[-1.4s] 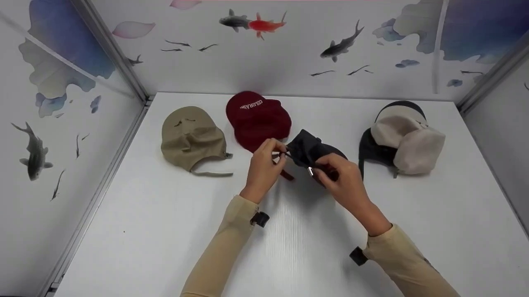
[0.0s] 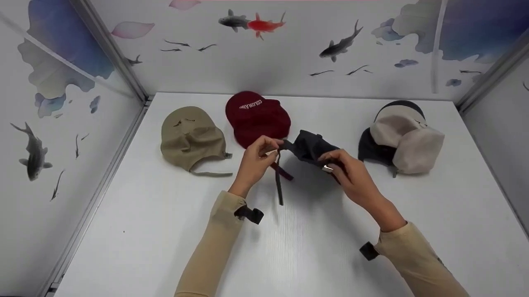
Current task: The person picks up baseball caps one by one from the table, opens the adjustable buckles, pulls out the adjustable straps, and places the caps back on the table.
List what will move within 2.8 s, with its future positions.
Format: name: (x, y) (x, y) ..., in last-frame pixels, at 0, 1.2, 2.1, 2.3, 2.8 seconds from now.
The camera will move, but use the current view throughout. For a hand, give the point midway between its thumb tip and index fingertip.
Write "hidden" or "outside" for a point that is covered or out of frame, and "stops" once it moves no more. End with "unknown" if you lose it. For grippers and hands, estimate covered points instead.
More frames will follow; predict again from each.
black baseball cap with white logo: (314, 151) (311, 161) (319, 160) (321, 154) (326, 129)
left hand: (281, 152) (305, 158) (310, 164) (307, 165) (298, 155)
right hand: (330, 163) (325, 157) (325, 146) (330, 144) (337, 131)

